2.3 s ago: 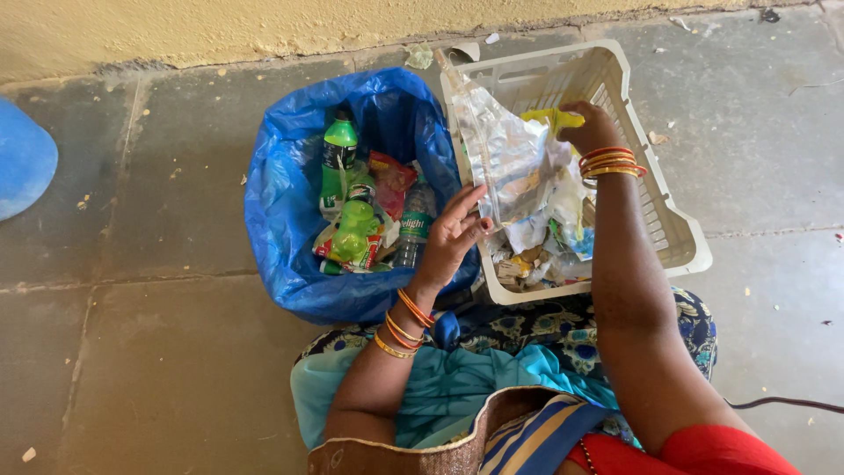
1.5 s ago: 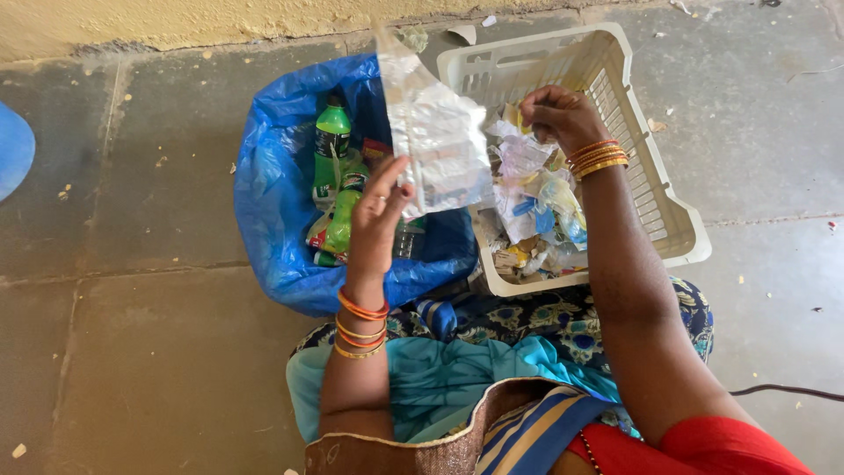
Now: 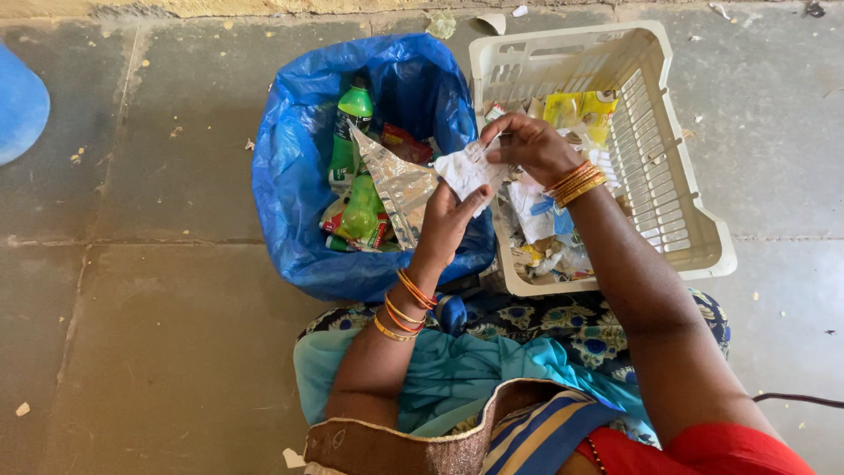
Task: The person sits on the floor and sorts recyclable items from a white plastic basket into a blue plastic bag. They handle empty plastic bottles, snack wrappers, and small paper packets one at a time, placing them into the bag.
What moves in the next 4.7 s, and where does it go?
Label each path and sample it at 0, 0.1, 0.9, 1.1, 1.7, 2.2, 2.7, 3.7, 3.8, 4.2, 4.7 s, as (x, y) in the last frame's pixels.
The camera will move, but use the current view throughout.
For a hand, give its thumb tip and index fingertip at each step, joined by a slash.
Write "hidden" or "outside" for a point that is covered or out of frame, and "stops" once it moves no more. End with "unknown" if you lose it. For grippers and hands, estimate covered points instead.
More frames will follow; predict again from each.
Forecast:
torn white printed paper: (468, 170) (469, 176) hidden hidden (370, 221) stops
small white paper scrap: hidden hidden hidden hidden (531, 89) (510, 110) (499, 156) (326, 154) (322, 157) (328, 173) (336, 192)
large white paper sheet: hidden hidden hidden hidden hidden hidden hidden hidden hidden (534, 240) (563, 162)
left hand: (481, 188)/(480, 165) (463, 181)/(467, 165) (411, 189)/(391, 158) (418, 188)/(396, 155) (446, 196)/(454, 183) (478, 216)/(457, 174) (437, 184)/(447, 177) (331, 168)/(319, 148) (340, 167)/(323, 147) (360, 163)/(341, 141) (440, 189)/(445, 174)
right hand: (490, 156)/(487, 139) (490, 155)/(485, 141) (518, 208)/(517, 179) (506, 204)/(504, 185) (544, 112)/(534, 93) (533, 109)/(521, 93) (509, 134)/(497, 112) (503, 211)/(499, 204) (504, 224)/(501, 217) (506, 219)/(507, 208) (572, 109)/(568, 101)

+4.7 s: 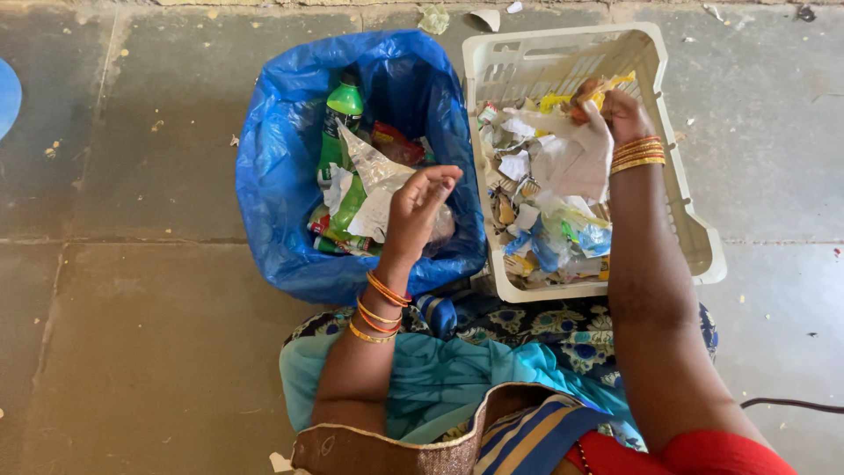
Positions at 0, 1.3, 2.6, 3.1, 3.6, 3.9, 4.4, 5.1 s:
large white paper sheet: (575, 158) (555, 219) (477, 144) (531, 208) (416, 153) (389, 116) (372, 199) (372, 199)
yellow and white snack wrapper: (600, 95) (518, 158) (550, 127) (567, 108) (596, 81) (595, 78) (540, 120) (602, 85)
crumpled whitish plastic film: hidden (478, 181) (279, 136) stops
twisted clear plastic strip: hidden hidden hidden hidden hidden hidden (494, 157) (405, 118)
left hand: (451, 182)/(456, 166) (481, 188)/(487, 170) (449, 185)/(447, 159) (504, 226)/(517, 218) (396, 173)/(406, 160) (391, 177)/(396, 135) (474, 193)/(472, 164) (393, 156)/(394, 145)
right hand: (589, 104)/(584, 96) (504, 184)/(488, 172) (535, 135)/(529, 125) (555, 114)/(555, 102) (586, 85)/(581, 78) (581, 85)/(580, 74) (524, 127)/(522, 113) (574, 81)/(582, 70)

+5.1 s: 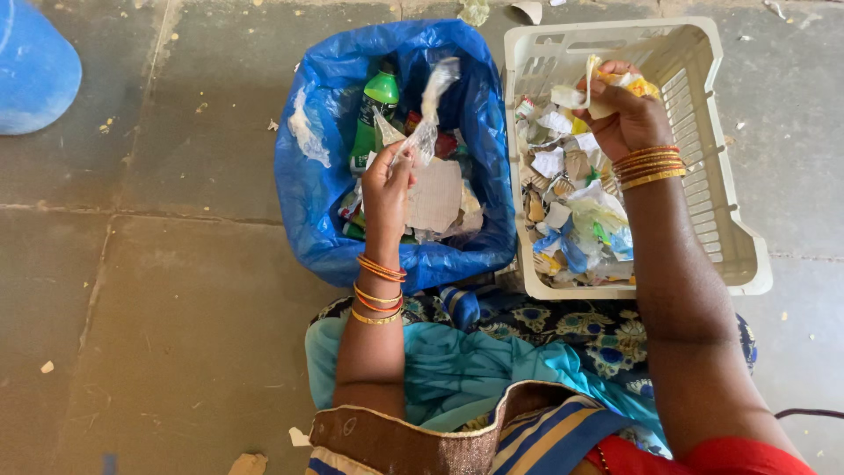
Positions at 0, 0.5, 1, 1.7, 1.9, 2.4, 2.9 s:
yellow and white snack wrapper: (628, 86) (559, 119) (536, 146) (552, 119) (546, 138) (516, 162) (495, 169)
twisted clear plastic strip: (427, 116) (421, 135) stops
translucent square packet: (567, 96) (512, 142) (487, 158) (491, 162) (481, 171) hidden hidden
left hand: (414, 153)/(415, 143) (476, 179)/(469, 146) (477, 171)/(482, 166) (470, 173)/(478, 169) (458, 182)/(464, 151) (496, 186)/(491, 166) (467, 179)/(466, 174)
right hand: (599, 82)/(607, 70) (543, 127)/(545, 113) (524, 153)/(521, 149) (544, 124)/(536, 116) (535, 146)/(535, 132) (509, 171)/(512, 158) (568, 108)/(572, 103)

